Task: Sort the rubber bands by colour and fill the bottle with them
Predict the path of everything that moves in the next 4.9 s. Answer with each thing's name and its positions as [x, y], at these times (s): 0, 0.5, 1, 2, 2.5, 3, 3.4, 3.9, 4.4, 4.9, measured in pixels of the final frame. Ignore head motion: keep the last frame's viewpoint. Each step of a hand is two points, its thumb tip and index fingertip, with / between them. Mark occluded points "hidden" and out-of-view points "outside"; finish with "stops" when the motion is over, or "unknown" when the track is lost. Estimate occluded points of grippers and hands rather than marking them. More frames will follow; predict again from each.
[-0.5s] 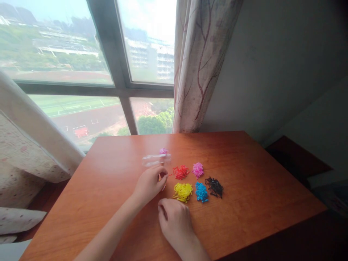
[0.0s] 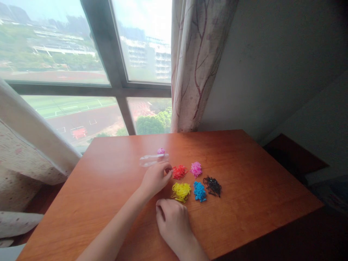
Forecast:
black rubber band: hidden [159, 191] [159, 190] [210, 189] [214, 188] hidden hidden hidden hidden hidden
left hand: [170, 172]/[172, 173] [148, 185]/[150, 187] [147, 188]/[148, 192] [148, 188]/[149, 191] [148, 188]/[149, 191] [147, 189]/[149, 191] [148, 192]/[150, 194] [151, 194]/[151, 198] [149, 194]/[153, 196] [151, 194]/[155, 196]
right hand: [163, 209]/[158, 212] [163, 205]/[158, 203] [161, 195]/[159, 193] [213, 191]/[212, 193] [219, 188]/[217, 189] [205, 191]/[202, 190] [165, 205]/[160, 208] [163, 204]/[158, 208] [164, 203]/[158, 203] [164, 202]/[160, 194]

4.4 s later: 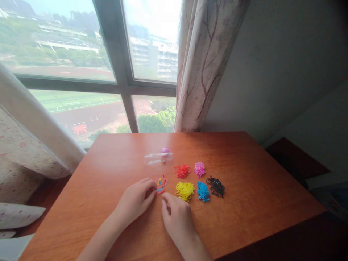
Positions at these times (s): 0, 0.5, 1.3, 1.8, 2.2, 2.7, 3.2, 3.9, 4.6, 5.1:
blue rubber band: [159, 189] [160, 189] [202, 181] [200, 182] [200, 182] hidden hidden hidden hidden hidden
red rubber band: [161, 193] [161, 193] [161, 193] [161, 193] [161, 193] [160, 195] [169, 185] [182, 174] [180, 175] hidden
left hand: [153, 191]/[156, 194] [155, 191]/[159, 194] [198, 182]/[200, 183] [176, 179]/[178, 181] [150, 183]/[153, 185] [149, 184]/[151, 186] stops
right hand: [167, 201]/[161, 201] [168, 200]/[164, 192] [167, 214]/[160, 211] [167, 208]/[162, 210] [167, 202]/[163, 196] [168, 198]/[164, 198] [176, 189]/[173, 190] [187, 175]/[187, 178] [180, 186]/[176, 185] [184, 179]/[179, 182]

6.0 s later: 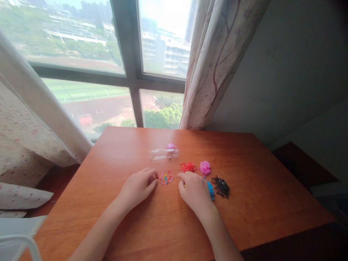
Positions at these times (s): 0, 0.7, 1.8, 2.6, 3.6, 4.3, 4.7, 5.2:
pink rubber band: [163, 183] [162, 182] [208, 166] [208, 167] hidden hidden hidden hidden
yellow rubber band: [165, 176] [165, 176] [165, 176] [165, 176] [165, 176] [165, 176] [165, 175] [186, 185]
left hand: [155, 180]/[157, 182] [155, 181]/[158, 184] [156, 180]/[158, 181] [156, 180]/[158, 182] [161, 178]/[161, 180] [162, 177]/[161, 179] [161, 176]/[160, 177] [179, 187]/[181, 191]
right hand: [184, 181]/[178, 180] [166, 184]/[164, 186] [211, 167]/[209, 168] [211, 169]/[209, 168] [176, 203]/[172, 207] [173, 208]/[169, 212] [173, 208]/[169, 213] [173, 215]/[170, 221]

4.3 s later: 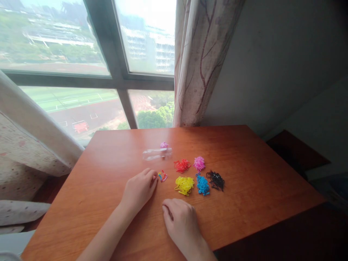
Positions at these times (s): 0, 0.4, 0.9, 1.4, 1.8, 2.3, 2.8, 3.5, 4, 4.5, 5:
yellow rubber band: [159, 175] [159, 175] [179, 183] [178, 183] hidden hidden hidden hidden hidden hidden hidden
pink rubber band: hidden hidden hidden hidden [156, 176] [156, 176] [169, 181] [203, 161] [202, 159] hidden hidden
left hand: [156, 178]/[156, 179] [155, 177]/[154, 178] [173, 186]/[175, 189] [169, 184]/[172, 186] [152, 179]/[151, 179] [152, 177]/[152, 179] [163, 184]/[166, 187] [155, 182]/[158, 183] stops
right hand: [168, 207]/[164, 212] [168, 207]/[165, 212] [169, 215]/[166, 220] [169, 216]/[165, 220] [169, 206]/[165, 212] [166, 201]/[162, 204] [175, 188]/[171, 180] [205, 162]/[204, 162] [204, 159]/[203, 160] [197, 169]/[193, 169] [180, 193]/[174, 196]

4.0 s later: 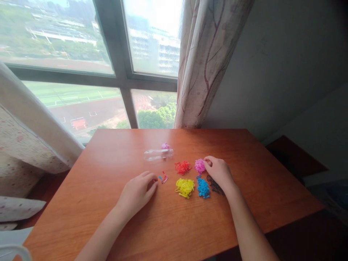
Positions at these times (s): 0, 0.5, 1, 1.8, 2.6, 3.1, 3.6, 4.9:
red rubber band: [164, 173] [164, 173] [164, 173] [165, 172] [178, 164] hidden hidden hidden
blue rubber band: [160, 178] [160, 178] [160, 178] [160, 178] [160, 178] [160, 178] [162, 181] [207, 189]
left hand: [155, 182]/[157, 185] [156, 183]/[158, 184] [156, 180]/[157, 182] [161, 172]/[162, 176] [175, 165]/[176, 166] [154, 177]/[155, 180] stops
right hand: [205, 162]/[204, 162] [198, 171]/[194, 171] [181, 195]/[174, 198] [176, 203]/[171, 208] [172, 210]/[167, 214] [166, 193]/[163, 195] [166, 187]/[165, 184] [212, 191]/[210, 195]

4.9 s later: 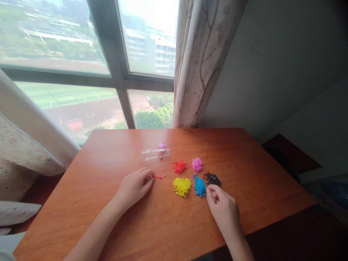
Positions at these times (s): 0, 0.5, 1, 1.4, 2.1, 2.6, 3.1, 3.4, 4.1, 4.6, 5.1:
red rubber band: [159, 178] [159, 178] [159, 178] [162, 173] [174, 165] hidden hidden hidden hidden hidden hidden
pink rubber band: [164, 175] [164, 175] [164, 175] [164, 175] [164, 175] [164, 175] [161, 175] [162, 173] [198, 162] hidden hidden
left hand: [152, 178]/[153, 182] [152, 179]/[153, 181] [153, 179]/[153, 181] [158, 174]/[159, 176] [169, 168]/[169, 170] [151, 177]/[151, 179] [151, 176]/[152, 179] [151, 177]/[152, 179] [151, 177]/[152, 179] [151, 178]/[152, 180] [153, 183]/[153, 186]
right hand: [209, 190]/[207, 194] [205, 189]/[202, 190] [165, 205]/[161, 211] [164, 208]/[160, 213] [164, 208]/[159, 211] [167, 191]/[164, 194] [165, 176]/[166, 177] [167, 175]/[167, 176] [202, 162]/[201, 165] [174, 171]/[176, 182] [152, 183]/[150, 195]

